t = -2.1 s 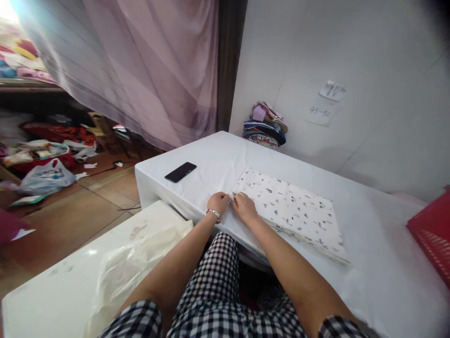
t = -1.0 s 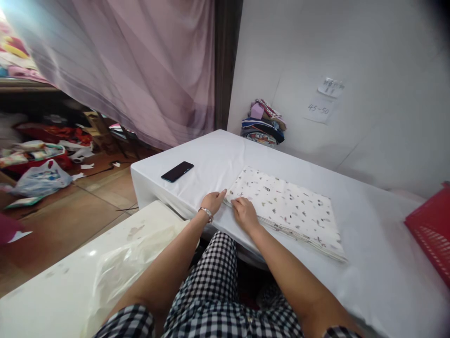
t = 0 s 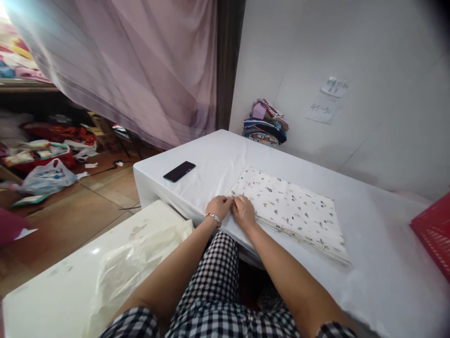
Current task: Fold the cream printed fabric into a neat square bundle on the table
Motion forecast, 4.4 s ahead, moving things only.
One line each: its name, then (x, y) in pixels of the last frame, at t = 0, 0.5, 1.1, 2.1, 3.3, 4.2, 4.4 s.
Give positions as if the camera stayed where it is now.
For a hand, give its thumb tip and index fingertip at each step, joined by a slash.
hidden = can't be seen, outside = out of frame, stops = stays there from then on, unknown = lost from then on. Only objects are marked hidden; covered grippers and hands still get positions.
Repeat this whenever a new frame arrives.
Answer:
cream printed fabric: (291, 207) (291, 207) (291, 207) (291, 207) (291, 207) (284, 202) (293, 205)
left hand: (232, 197)/(229, 206) (231, 196)/(229, 199) (226, 197)/(225, 193) (232, 188)/(228, 187) unknown
right hand: (233, 202)/(232, 205) (235, 206)/(231, 199) (238, 213)/(233, 205) unknown

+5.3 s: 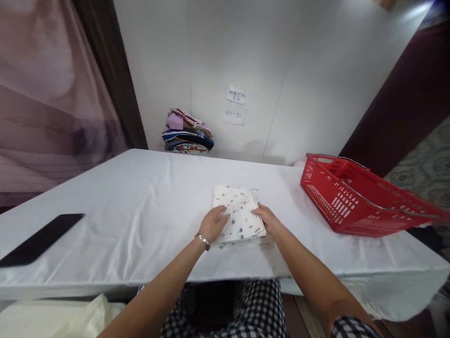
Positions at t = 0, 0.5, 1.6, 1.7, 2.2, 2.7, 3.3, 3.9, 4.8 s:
cream printed fabric: (238, 215) (244, 212) (245, 212) (245, 213) (244, 214) (245, 213) (244, 213) (231, 217) (228, 211)
left hand: (230, 217)/(230, 210) (242, 240)/(239, 220) (256, 251)/(255, 231) (252, 252)/(249, 229) (239, 256)/(243, 238) (238, 261)/(247, 246) (228, 232)/(224, 220) (208, 207)/(208, 202) (233, 245)/(232, 242)
right hand: (253, 213)/(249, 205) (264, 216)/(263, 214) (260, 195)/(259, 186) (260, 196)/(259, 187) (261, 203)/(259, 194) (267, 221)/(267, 210) (268, 222)/(270, 213) (245, 234)/(246, 223) (258, 200)/(257, 196)

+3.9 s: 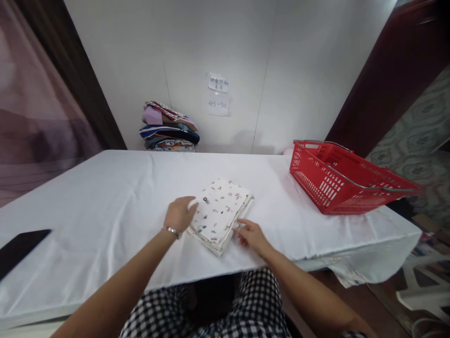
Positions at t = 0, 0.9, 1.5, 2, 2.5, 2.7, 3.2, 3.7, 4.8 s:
left hand: (195, 205)/(195, 201) (224, 241)/(223, 238) (201, 240)/(208, 236) (196, 235)/(193, 235) (177, 201)/(176, 203) (187, 189)/(184, 197) (188, 190)/(185, 193) (206, 201)/(199, 191) (205, 205)/(202, 199)
right hand: (236, 229)/(237, 217) (248, 192)/(247, 189) (248, 205)/(248, 195) (232, 211)/(230, 196) (215, 241)/(210, 221) (215, 241)/(210, 222) unknown

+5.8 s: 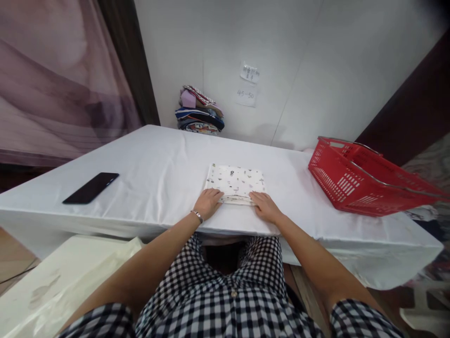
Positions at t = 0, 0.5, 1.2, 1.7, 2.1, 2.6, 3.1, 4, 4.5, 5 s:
cream printed fabric: (236, 184) (235, 183) (247, 175) (234, 202) (236, 202) stops
left hand: (220, 202)/(224, 194) (212, 198)/(223, 191) (214, 179)/(225, 159) (208, 184)/(209, 185) (210, 185)/(208, 186) (208, 185)/(206, 188) (203, 195)/(204, 191) (201, 193)/(204, 192) (198, 194)/(205, 189) (212, 192)/(211, 187)
right hand: (257, 206)/(249, 194) (260, 203)/(250, 192) (285, 170)/(275, 156) (245, 168)/(243, 157) (230, 195)/(232, 186) (214, 211)/(212, 199) unknown

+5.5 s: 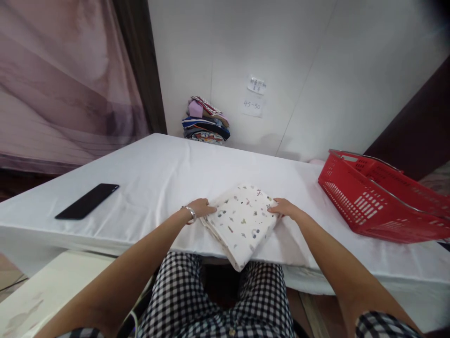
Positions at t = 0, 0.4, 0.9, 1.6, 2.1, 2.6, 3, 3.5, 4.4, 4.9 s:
cream printed fabric: (241, 222) (244, 194) (239, 188) (248, 200) (251, 205) (257, 204) (258, 149) (236, 194) stops
left hand: (216, 210)/(208, 210) (221, 195)/(217, 197) (222, 196)/(215, 193) (248, 221)/(246, 222) (234, 220)/(232, 211) (222, 201)/(230, 189) (226, 131)/(228, 124) (210, 208)/(216, 205) (216, 207)/(218, 205) (212, 202)/(216, 202)
right hand: (269, 211)/(271, 201) (266, 174)/(270, 165) (246, 199)/(245, 194) (269, 226)/(261, 208) (271, 230)/(264, 212) (288, 215)/(286, 196) (292, 147)/(296, 140) (269, 211)/(262, 205) (262, 212)/(260, 213) (262, 211)/(259, 213)

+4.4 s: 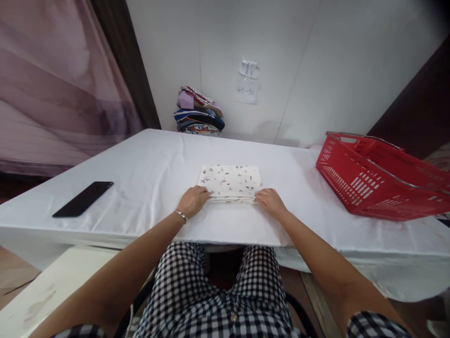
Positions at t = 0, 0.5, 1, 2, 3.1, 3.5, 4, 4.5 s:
cream printed fabric: (230, 183) (230, 183) (230, 184) (229, 183) (229, 185) (230, 183) (229, 183) (218, 184)
left hand: (210, 196)/(212, 195) (205, 192)/(210, 192) (220, 198)/(224, 188) (221, 188)/(217, 180) (219, 180)/(212, 172) (219, 179)/(213, 172) (204, 183)/(194, 177) (201, 185)/(187, 179)
right hand: (257, 199)/(254, 199) (256, 198)/(254, 200) (257, 200)/(253, 200) (240, 181)/(247, 173) (238, 174)/(245, 167) (248, 185)/(247, 182) (252, 195)/(253, 189) (252, 185)/(253, 179)

